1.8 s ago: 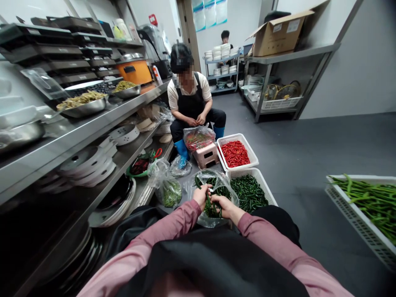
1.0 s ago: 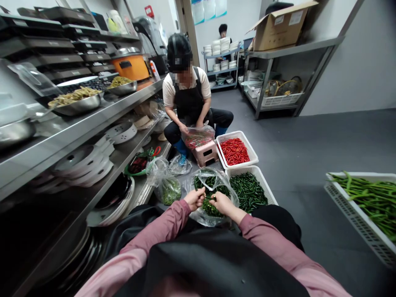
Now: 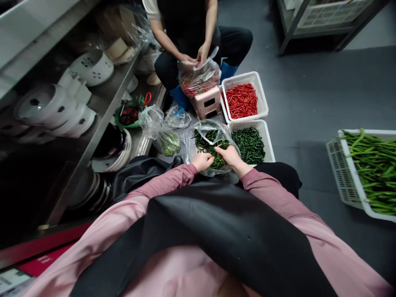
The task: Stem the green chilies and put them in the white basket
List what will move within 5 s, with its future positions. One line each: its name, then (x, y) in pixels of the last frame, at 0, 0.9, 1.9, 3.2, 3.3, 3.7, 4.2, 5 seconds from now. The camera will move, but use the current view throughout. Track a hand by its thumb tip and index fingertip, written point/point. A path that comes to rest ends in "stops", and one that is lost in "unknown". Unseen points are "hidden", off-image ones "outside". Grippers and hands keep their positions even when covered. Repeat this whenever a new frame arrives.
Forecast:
handful of green chilies: (220, 151) (217, 153) (229, 146) (222, 156) (223, 152) (220, 157) (225, 152) (227, 164)
left hand: (213, 156)/(210, 163) (215, 155)/(211, 156) (214, 158)/(212, 160) (213, 158)/(210, 163) (212, 154)/(210, 157) (216, 149)/(214, 153) (217, 147)/(218, 148) (212, 148)/(210, 151)
right hand: (214, 148)/(217, 150) (217, 156)/(216, 155) (226, 152)/(224, 149) (216, 150)/(219, 154) (217, 149)/(218, 151) (216, 161)/(216, 161) (219, 155)/(219, 152) (220, 159)/(222, 162)

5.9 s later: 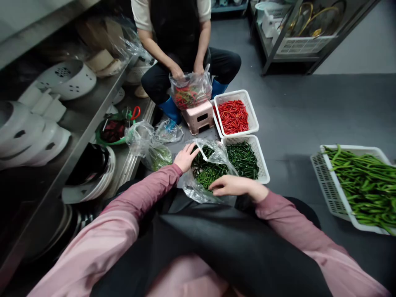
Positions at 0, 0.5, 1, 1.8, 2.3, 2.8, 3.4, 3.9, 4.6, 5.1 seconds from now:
left hand: (192, 158)/(199, 149) (204, 137)/(205, 138) (199, 137)/(200, 144) unknown

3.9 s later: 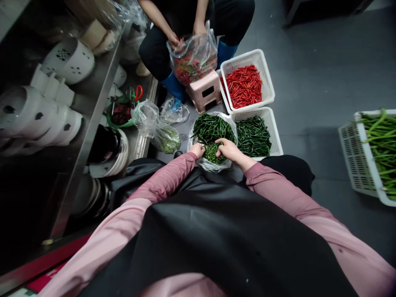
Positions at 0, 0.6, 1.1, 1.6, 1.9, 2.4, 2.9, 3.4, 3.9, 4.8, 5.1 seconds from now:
handful of green chilies: hidden hidden hidden hidden (215, 153) (220, 150) (216, 154) (224, 152) (222, 155) (216, 154) (215, 153)
left hand: (204, 152)/(203, 152) (207, 152)/(206, 154) (201, 146)/(196, 148) (215, 161)/(214, 160) (209, 146)/(208, 148) (208, 147)/(206, 151) (213, 152)/(213, 160) (203, 147)/(205, 145) (202, 149)/(202, 146) (213, 153)/(212, 155) (212, 146)/(207, 152)

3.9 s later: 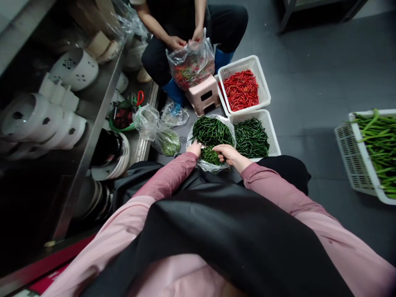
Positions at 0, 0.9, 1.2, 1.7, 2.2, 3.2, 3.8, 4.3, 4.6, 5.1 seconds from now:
left hand: (201, 150)/(201, 148) (211, 155)/(211, 156) (210, 148)/(206, 154) (210, 143)/(206, 149) (207, 135)/(207, 135) (207, 135)/(206, 141) (206, 144)/(204, 147) (208, 145)/(205, 147) (209, 148)/(208, 151) (211, 151)/(210, 153)
right hand: (212, 150)/(215, 150) (211, 155)/(212, 152) (211, 156)/(211, 154) (212, 150)/(214, 151) (215, 146)/(222, 146) (208, 154)/(206, 153) (208, 152)/(211, 152) (210, 156)/(212, 156) (212, 159)/(213, 156) (213, 163)/(214, 161)

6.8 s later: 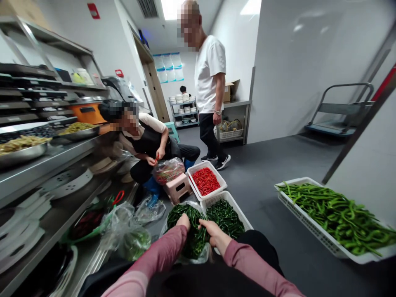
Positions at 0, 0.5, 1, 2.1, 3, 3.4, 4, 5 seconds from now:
handful of green chilies: (204, 232) (194, 230) hidden (206, 223) (201, 229) (193, 234) (190, 239) (196, 228)
left hand: (189, 222)/(189, 219) (185, 228)/(184, 233) (183, 225)/(183, 231) (187, 223)/(182, 218) (182, 227)/(181, 227) (185, 236)/(184, 236) (170, 237)/(172, 237) (188, 234)/(187, 240)
right hand: (199, 220)/(200, 227) (193, 235)/(192, 229) unknown

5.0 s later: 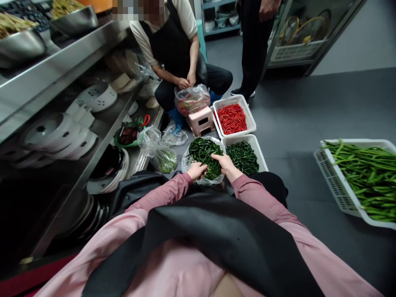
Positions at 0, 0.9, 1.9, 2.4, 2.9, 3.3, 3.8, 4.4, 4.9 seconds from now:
handful of green chilies: (217, 163) (213, 171) (237, 146) hidden hidden hidden hidden hidden hidden
left hand: (209, 166)/(207, 169) (208, 156)/(211, 158) (199, 164)/(200, 163) (207, 158)/(207, 156) (212, 156)/(218, 150) (217, 155)/(218, 153) (213, 146)/(215, 147) (208, 145)/(209, 146) (212, 149)/(210, 147)
right hand: (211, 156)/(213, 154) (206, 167)/(205, 163) (232, 152)/(235, 150) (226, 150)/(226, 149) (227, 155)/(227, 154) (227, 153)/(225, 153) (216, 156)/(216, 143) (209, 154)/(210, 158) (208, 153)/(209, 156)

